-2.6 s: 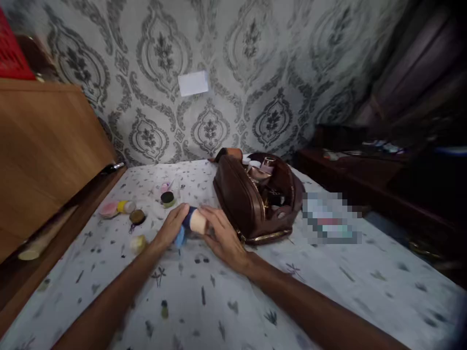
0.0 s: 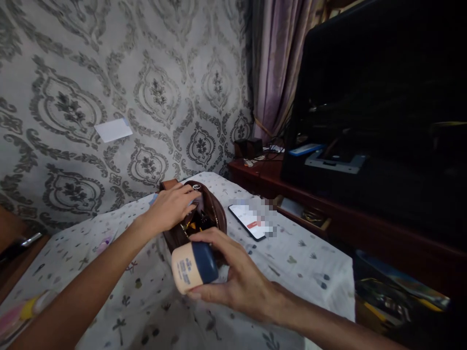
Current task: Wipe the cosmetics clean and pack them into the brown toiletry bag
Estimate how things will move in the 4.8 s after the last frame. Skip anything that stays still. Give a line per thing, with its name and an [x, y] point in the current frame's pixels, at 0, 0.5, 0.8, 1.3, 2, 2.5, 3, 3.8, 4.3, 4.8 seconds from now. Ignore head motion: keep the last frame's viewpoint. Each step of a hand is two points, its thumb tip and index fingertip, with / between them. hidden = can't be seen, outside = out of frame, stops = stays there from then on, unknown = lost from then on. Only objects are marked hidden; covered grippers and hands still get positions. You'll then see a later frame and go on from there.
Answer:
cream jar with navy lid: [194, 265] [210, 200] [190, 214] [188, 218] [184, 215] [184, 211] [183, 207] [182, 210] [190, 217] [191, 217]
blue wiping cloth: [154, 199] [173, 205] [165, 206] [170, 205] [168, 208] [168, 208] [168, 204] [168, 204] [170, 203] [174, 200]
left hand: [192, 204]/[200, 197] [175, 206]/[183, 207] [164, 209]/[171, 212] [162, 209]/[174, 210] [163, 213]/[169, 213] [163, 213]/[172, 212] [172, 210]/[177, 204] [163, 208]/[173, 211] [161, 207]/[175, 209] [172, 202]/[180, 197]
right hand: [186, 298]/[188, 241] [210, 209]/[212, 182] [194, 223]/[187, 205] [192, 228]/[180, 212] [186, 220]/[184, 211] [182, 212]/[182, 210] [190, 209]/[189, 204] [190, 215]/[180, 206] [198, 220]/[184, 213] [197, 218]/[188, 212]

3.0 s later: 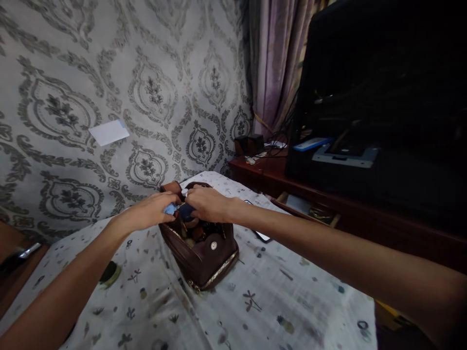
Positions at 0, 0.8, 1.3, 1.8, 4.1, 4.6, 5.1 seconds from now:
cream jar with navy lid: [186, 212] [185, 214] [193, 221] stops
blue wiping cloth: [170, 209] [170, 209] [171, 208] [176, 205] outside outside outside
clear pink powder jar: [5, 342] [5, 342] [5, 342] [5, 342] outside outside outside
left hand: [174, 216]/[180, 208] [165, 214]/[176, 216] [163, 213]/[177, 214] [174, 207]/[182, 201] [5, 340]/outside outside outside
right hand: [194, 213]/[191, 208] [193, 219]/[182, 210] [202, 224]/[187, 217] [201, 223]/[191, 216] [146, 348]/outside [145, 343]/outside [145, 342]/outside

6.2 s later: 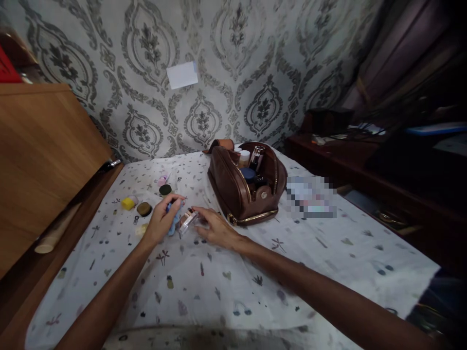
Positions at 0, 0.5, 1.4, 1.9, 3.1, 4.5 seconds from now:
blue wiping cloth: [173, 220] [181, 223] [183, 218] [183, 219] [179, 217] [187, 227]
clear pink powder jar: [187, 222] [190, 226] [196, 220] [196, 213] [193, 220] [198, 216]
left hand: [182, 200]/[185, 202] [180, 206]/[188, 205] [186, 218]/[191, 216] [191, 220]/[193, 209] [186, 216]/[186, 204] [189, 214]/[194, 205]
right hand: [195, 229]/[189, 210] [180, 241]/[182, 211] [187, 233]/[190, 214] [202, 206]/[198, 199] [199, 217]/[189, 212] [191, 233]/[201, 203]

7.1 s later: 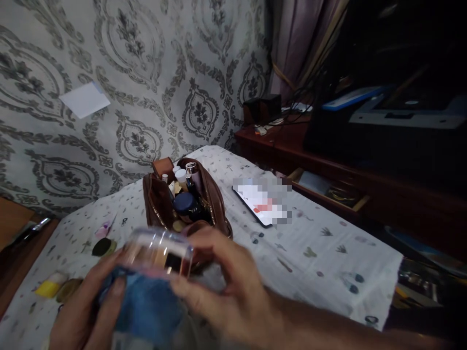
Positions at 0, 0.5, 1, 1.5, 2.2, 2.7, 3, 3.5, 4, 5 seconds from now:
blue wiping cloth: hidden [146, 254] [145, 263] [150, 263] [151, 267] [151, 268] [152, 268] [150, 267] [151, 264] [151, 261]
clear pink powder jar: [158, 254] [167, 208] [169, 213] [170, 213] [170, 214] [172, 216] [171, 216] [171, 215] [170, 218] [173, 222]
right hand: [169, 284]/[176, 256] [163, 210]/[166, 207] [169, 211]/[172, 215] [178, 214]/[169, 213] [174, 217]/[171, 216] [176, 220]/[172, 215] [177, 217]/[170, 215] [177, 217]/[170, 213] [182, 220]/[185, 224] [179, 215]/[171, 215]

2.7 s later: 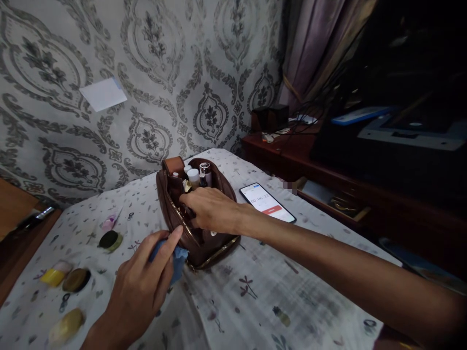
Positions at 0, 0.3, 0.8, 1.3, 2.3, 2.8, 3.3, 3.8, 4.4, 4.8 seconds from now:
blue wiping cloth: [172, 260] [173, 260] [172, 259] [172, 256] [171, 253] [172, 256] [171, 249] [174, 260] [88, 278] [109, 249]
left hand: [166, 256]/[181, 228] [168, 255]/[182, 228] [169, 255]/[183, 228] [169, 254]/[183, 227] [169, 255]/[182, 226] [169, 254]/[182, 226] [167, 250]/[182, 226] [163, 264]/[173, 236] [79, 258]/[91, 241] [110, 248]/[113, 233]
right hand: [192, 217]/[187, 211] [193, 214]/[186, 212] [193, 214]/[185, 210] [202, 217]/[203, 221] [195, 213]/[186, 212] [192, 218]/[187, 210] unknown

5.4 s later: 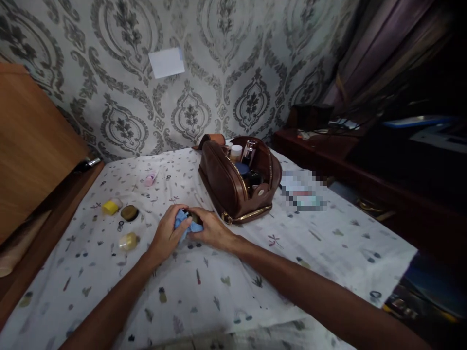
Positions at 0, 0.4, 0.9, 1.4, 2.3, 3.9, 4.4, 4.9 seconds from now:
blue wiping cloth: [185, 225] [183, 232] [177, 230] [160, 207] [178, 214] [171, 214] [216, 165] hidden
green jar with dark lid: [190, 216] [190, 216] [190, 215] [192, 210] [192, 215] [185, 219] [245, 194] [282, 150]
left hand: [188, 215]/[188, 209] [180, 210]/[184, 213] [174, 204]/[176, 206] [156, 201]/[152, 199] [184, 215]/[185, 212] [172, 202]/[178, 199] [230, 164]/[228, 170] [240, 170]/[244, 179]
right hand: [187, 235]/[182, 212] [182, 245]/[179, 216] [184, 229]/[180, 215] [189, 214]/[194, 205] [185, 224]/[189, 215] [181, 242]/[179, 205] [252, 207]/[248, 171] [294, 142]/[287, 145]

